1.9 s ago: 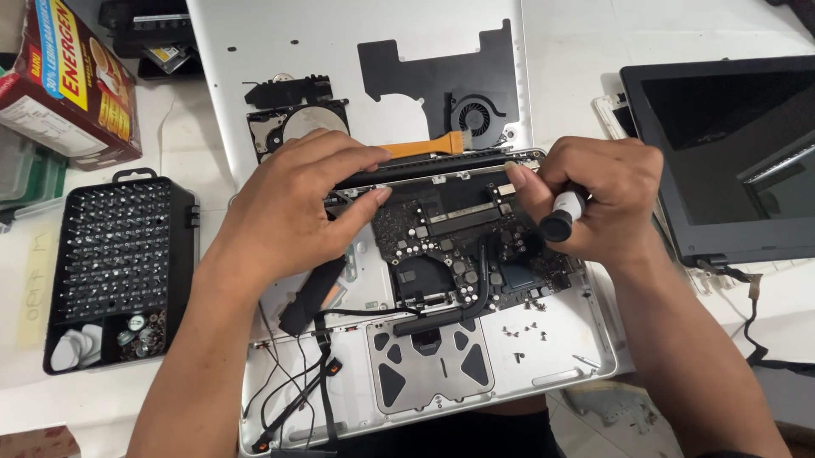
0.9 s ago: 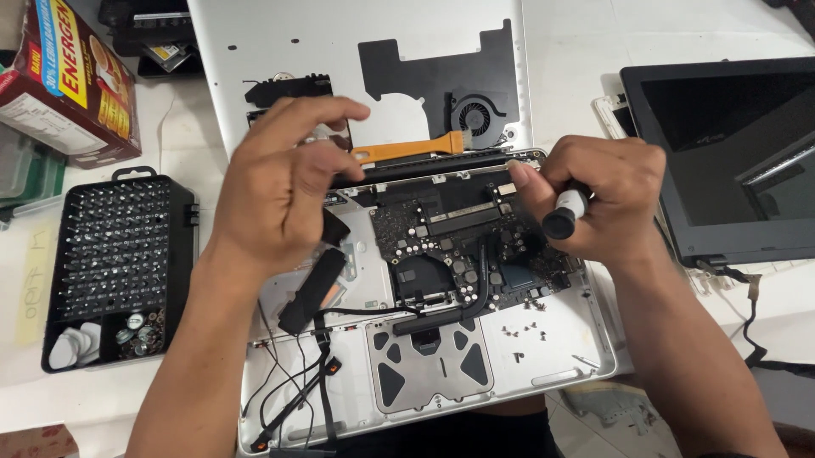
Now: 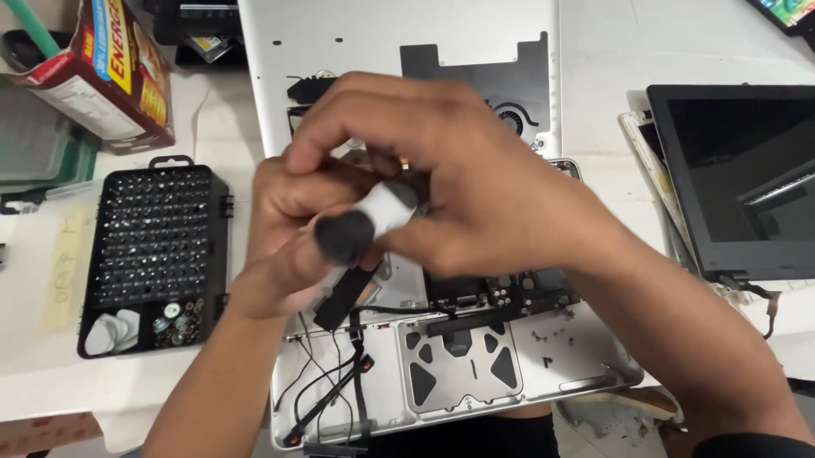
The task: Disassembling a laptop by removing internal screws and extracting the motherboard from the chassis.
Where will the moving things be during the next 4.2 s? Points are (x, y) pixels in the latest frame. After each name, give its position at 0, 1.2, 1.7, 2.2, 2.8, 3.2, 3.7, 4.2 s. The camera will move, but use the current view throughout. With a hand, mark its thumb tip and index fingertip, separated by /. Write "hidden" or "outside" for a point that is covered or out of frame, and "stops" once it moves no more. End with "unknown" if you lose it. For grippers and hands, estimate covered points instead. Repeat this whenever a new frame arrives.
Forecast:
black and gray precision screwdriver with taped handle: (388, 206) (368, 170) (400, 170) (615, 193) (597, 205) (593, 210) (593, 210) (601, 203)
left hand: (339, 243)/(368, 262) (390, 226)/(378, 237) (418, 241)/(430, 218) (427, 199)/(429, 209) (430, 174)/(459, 150) (488, 213)/(495, 197) (490, 235)/(486, 223) (491, 249)/(485, 243)
right hand: (335, 221)/(307, 185) (327, 187)/(305, 167) (338, 174)/(340, 169) (523, 159)/(538, 171) (556, 167)/(548, 178) (553, 170)/(549, 179) stops

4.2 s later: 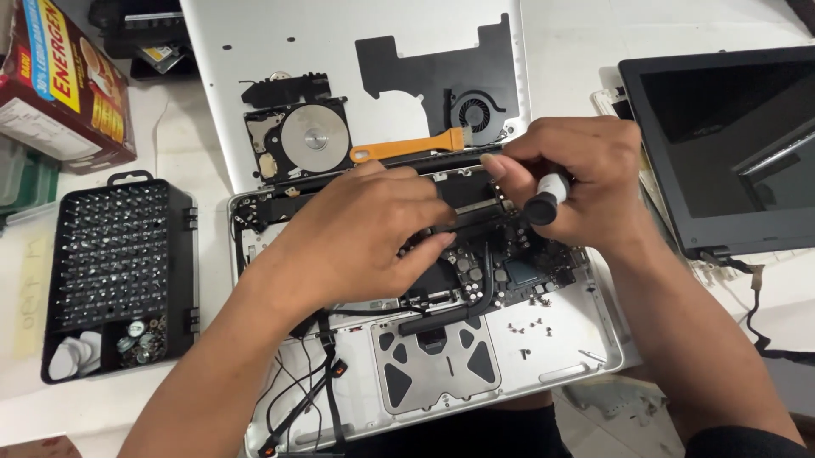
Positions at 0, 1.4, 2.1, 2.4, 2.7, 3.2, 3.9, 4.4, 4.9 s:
black and gray precision screwdriver with taped handle: (553, 188) (548, 190) (542, 193) (539, 193) (560, 173) (581, 161) (737, 231) (694, 332) (692, 329)
left hand: (449, 243)/(446, 237) (444, 238)/(437, 238) (444, 237)/(428, 239) (443, 238)/(429, 240) (451, 255)/(458, 233) (446, 318)/(436, 296) (457, 316)/(470, 219) (454, 289)/(452, 210) (455, 288)/(452, 210)
right hand: (494, 158)/(503, 171) (489, 163)/(499, 178) (484, 167)/(494, 179) (483, 169)/(492, 179) (496, 164)/(506, 159) (552, 172)/(533, 143) (765, 229)/(734, 226) (666, 311)/(649, 327) (672, 306)/(652, 321)

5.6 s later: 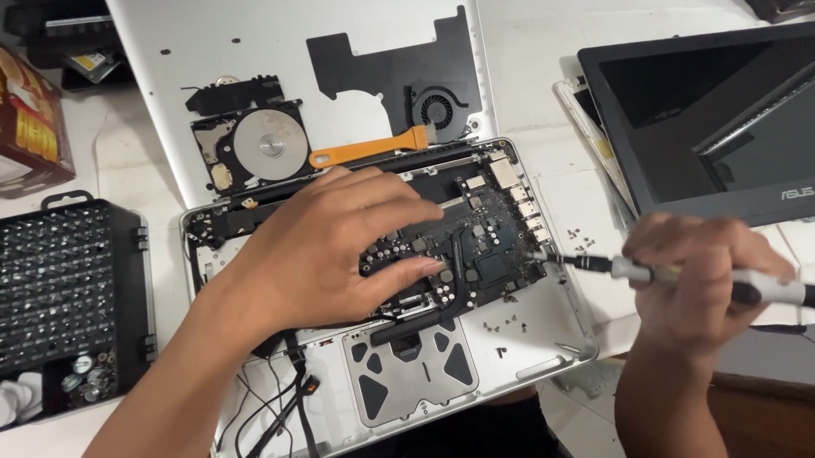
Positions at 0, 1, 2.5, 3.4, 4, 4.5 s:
black and gray precision screwdriver with taped handle: (675, 275) (538, 138) (568, 177) (566, 192) (532, 168) (521, 154)
left hand: (438, 275)/(444, 215) (402, 179)/(391, 140) (430, 217)/(430, 207) (435, 225)/(419, 220) (412, 204)/(412, 205) (411, 202)/(406, 188)
right hand: (703, 233)/(668, 274) (558, 76)/(513, 123) (572, 121)/(538, 162) (572, 148)/(540, 181) (514, 126)/(499, 163) (489, 117)/(491, 152)

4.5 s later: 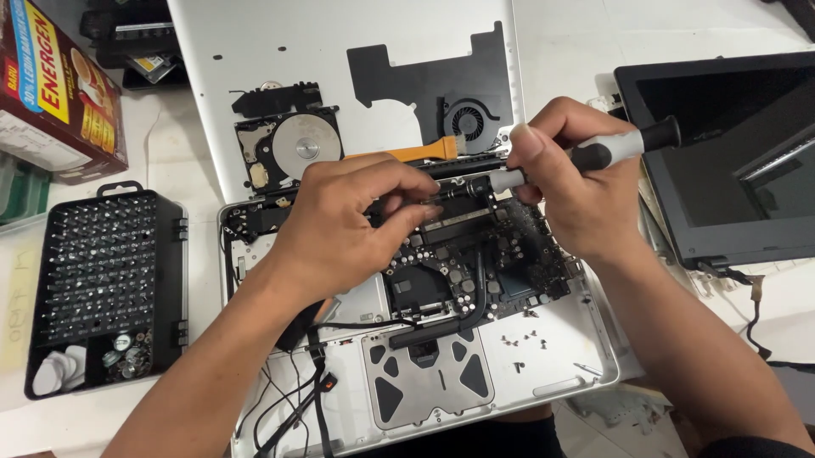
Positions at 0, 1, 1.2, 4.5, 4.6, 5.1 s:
black and gray precision screwdriver with taped handle: (550, 168) (540, 171) (540, 170) (502, 138) (504, 141) (499, 164)
left hand: (437, 209)/(433, 195) (433, 208)/(444, 189) (429, 211)/(444, 189) (391, 168)/(394, 141) (390, 167)/(398, 147) (394, 176)/(396, 173)

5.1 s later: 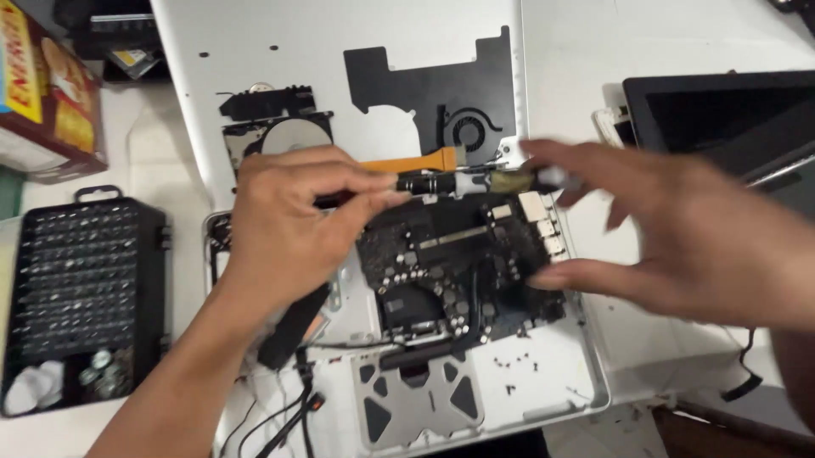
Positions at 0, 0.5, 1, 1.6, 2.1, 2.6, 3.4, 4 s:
black and gray precision screwdriver with taped handle: (507, 182) (498, 116) (561, 160) (552, 167) (560, 168) (552, 174) (546, 177) (522, 194)
left hand: (396, 189)/(398, 186) (396, 177)/(400, 166) (426, 208)/(423, 182) (425, 205)/(422, 182) (425, 200)/(427, 181) (413, 195)/(428, 184) (410, 199)/(391, 205) (398, 193)/(382, 206)
right hand: (550, 295)/(521, 143) (543, 72)/(546, 72) (643, 142)/(637, 116) (626, 158)/(626, 123) (642, 155)/(630, 125) (618, 168)/(626, 136) (597, 174)/(630, 148) (557, 197)/(599, 179)

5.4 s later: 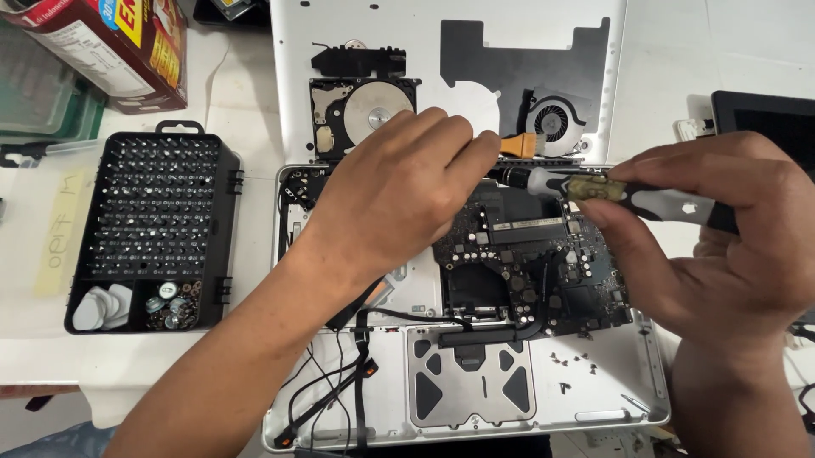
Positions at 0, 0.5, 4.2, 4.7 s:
black and gray precision screwdriver with taped handle: (596, 190) (613, 178) hidden hidden
left hand: (442, 145)/(482, 145) (438, 146)/(480, 148) (526, 346)/(531, 269) (527, 343)/(528, 272)
right hand: (577, 200)/(661, 167) (598, 195)/(681, 148) unknown

